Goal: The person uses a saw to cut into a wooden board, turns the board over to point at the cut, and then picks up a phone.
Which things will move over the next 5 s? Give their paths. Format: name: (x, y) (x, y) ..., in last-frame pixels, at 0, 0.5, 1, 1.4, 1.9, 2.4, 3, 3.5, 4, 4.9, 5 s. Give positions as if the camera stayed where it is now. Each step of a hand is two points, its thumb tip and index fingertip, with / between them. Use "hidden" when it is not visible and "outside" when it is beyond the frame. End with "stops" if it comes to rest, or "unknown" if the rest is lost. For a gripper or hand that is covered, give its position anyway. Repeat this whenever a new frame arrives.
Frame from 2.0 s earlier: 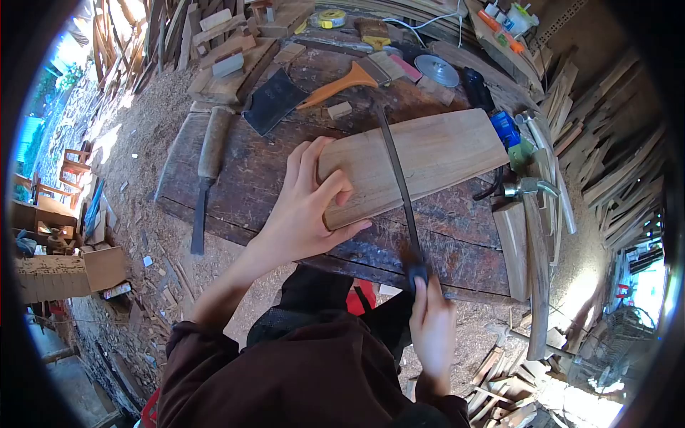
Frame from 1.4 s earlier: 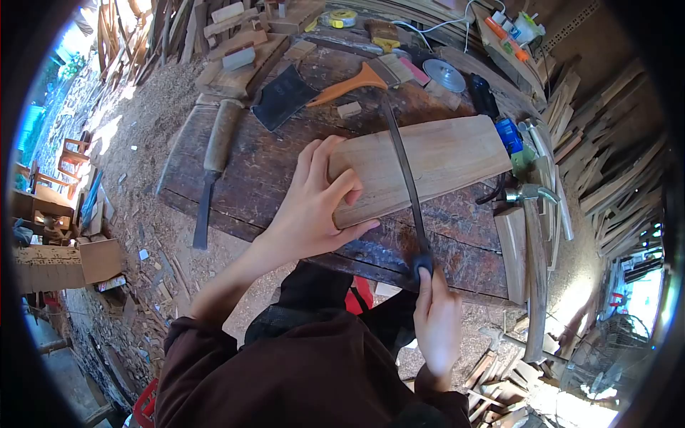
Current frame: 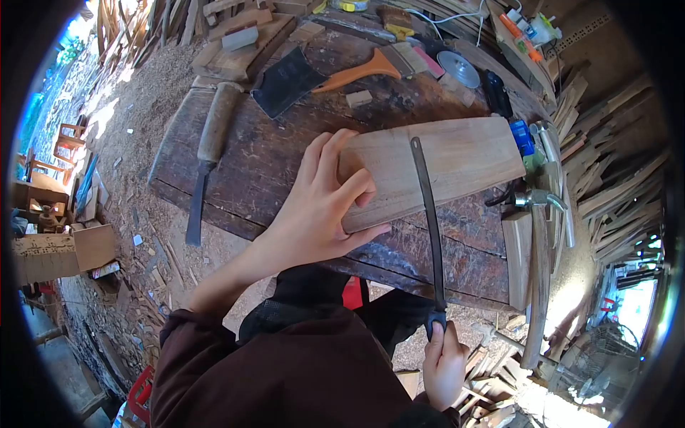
hacksaw with dark handle: (436, 241) (431, 233) (430, 233) (420, 212) (406, 241) (407, 228) (403, 257) (412, 245) (425, 238) (411, 240) (409, 236)
left hand: (376, 226)/(356, 199) (377, 224)/(354, 198) (376, 223)/(353, 198) (371, 229)/(352, 204) (362, 224)/(345, 200) (363, 226)/(345, 200) (362, 220)/(343, 193) (362, 207)/(342, 183) (362, 209)/(343, 181) (356, 213)/(335, 187) unknown
right hand: (433, 327)/(434, 334) (428, 320)/(429, 323) (425, 325)/(427, 322) (407, 300)/(417, 293) (395, 320)/(400, 312) (389, 310)/(397, 300) (387, 326)/(391, 324) (419, 321)/(418, 317) (408, 320)/(408, 322) stops

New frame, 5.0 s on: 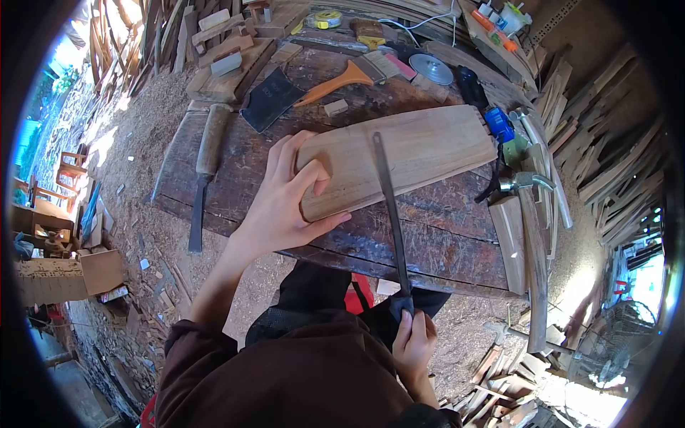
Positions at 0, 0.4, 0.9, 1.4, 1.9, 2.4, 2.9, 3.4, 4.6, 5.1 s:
hacksaw with dark handle: (396, 230) (384, 237) (382, 264) (382, 268) (392, 233) (392, 224) (392, 205) (388, 195) (398, 225) (396, 212)
wide light wooden board: (399, 154) (408, 161) (414, 161) (411, 161) (398, 161) (396, 162) (395, 162) (396, 162) (388, 161) (386, 161)
right hand: (406, 313)/(405, 319) (395, 323)/(400, 327) (390, 323)/(399, 317) (387, 323)/(402, 314) (396, 318)/(403, 317) (397, 311)/(403, 312) (394, 295)/(402, 293) (391, 284)/(398, 283) (404, 317)/(412, 324) (406, 310)/(411, 317)

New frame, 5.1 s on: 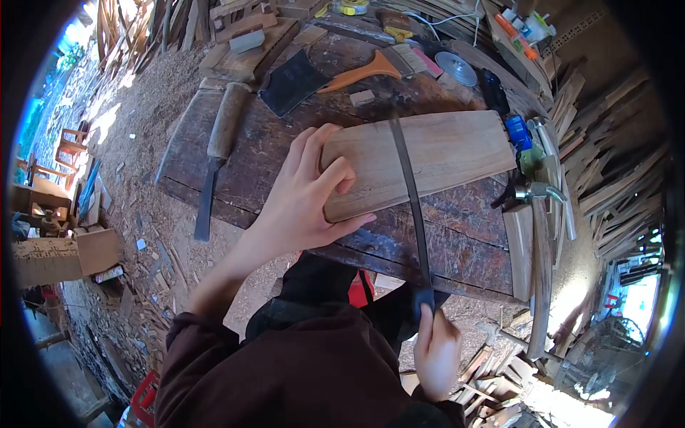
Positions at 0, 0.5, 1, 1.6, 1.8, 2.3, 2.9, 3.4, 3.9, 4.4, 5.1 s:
hacksaw with dark handle: (416, 212) (415, 205) (413, 197) (420, 220) (417, 214) (418, 232) (416, 216) (419, 227) (417, 240) (414, 220) (420, 220)
right hand: (420, 311)/(423, 318) (418, 306)/(422, 314) (418, 297)/(422, 306) (423, 312)/(425, 322) (420, 307)/(423, 316) (419, 324)/(424, 324) (419, 307)/(425, 313) (417, 319)/(422, 325) (423, 327)/(426, 335) (416, 311)/(422, 311) (423, 311)/(427, 317)

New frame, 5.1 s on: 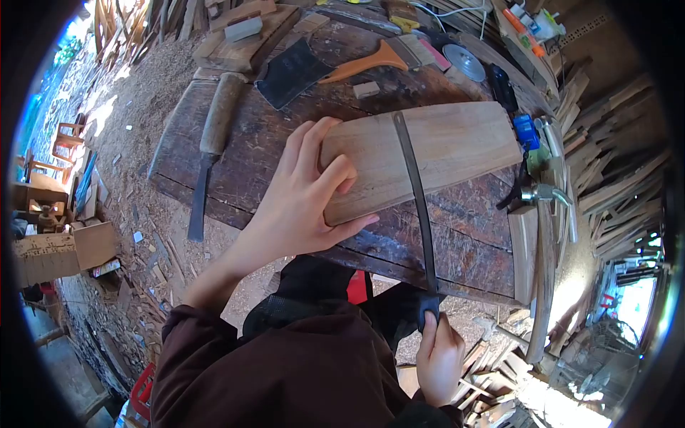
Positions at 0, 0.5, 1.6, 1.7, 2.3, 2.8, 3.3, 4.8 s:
hacksaw with dark handle: (424, 220) (424, 221) (424, 240) (422, 233) (425, 228) (429, 240) (422, 220) (410, 167)
right hand: (425, 315)/(428, 321) (426, 315)/(431, 317) (421, 331)/(428, 333) (422, 328)/(429, 322) (430, 321)/(431, 326) (426, 330)/(432, 333) (425, 318)/(431, 314) (427, 252)/(429, 264)

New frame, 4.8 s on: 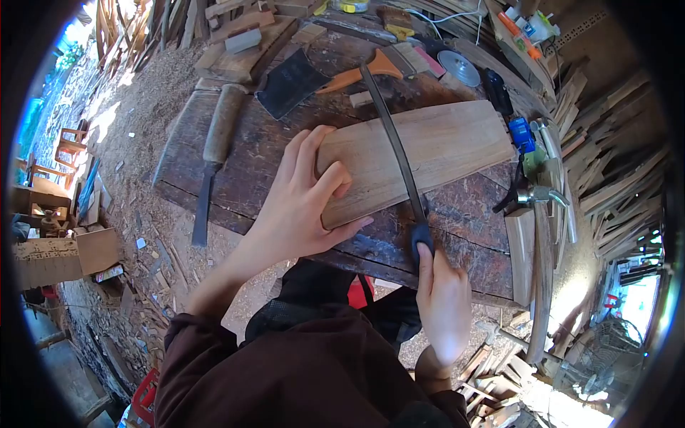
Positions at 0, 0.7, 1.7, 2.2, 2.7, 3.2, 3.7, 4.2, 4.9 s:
hacksaw with dark handle: (406, 173) (409, 180) (405, 166) (410, 184) (411, 189) (415, 216) (415, 231) (415, 231) (416, 249)
right hand: (423, 255)/(426, 267) (421, 262)/(428, 271) (421, 248)/(428, 260) (420, 271)/(425, 284) (417, 285)/(422, 293) (416, 306)/(422, 313) (413, 320)/(419, 327) (415, 320)/(422, 327) (411, 333)/(417, 335)

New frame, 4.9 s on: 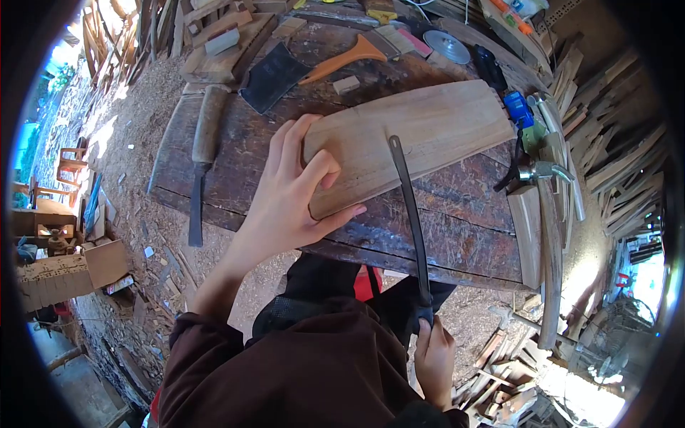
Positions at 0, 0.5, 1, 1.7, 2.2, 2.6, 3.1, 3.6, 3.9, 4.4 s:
hacksaw with dark handle: (416, 235) (412, 226) (413, 230) (410, 246) (411, 240) (399, 185) (403, 192) (405, 198) (408, 209) (402, 185)
right hand: (416, 323)/(423, 325) (412, 315)/(420, 312) (417, 313)/(423, 313) (413, 328)/(420, 323) (411, 321)/(416, 317) (405, 280)/(407, 278) (407, 288)/(412, 285) (408, 289)/(414, 287) (415, 302)/(413, 303) (413, 281)/(415, 283)

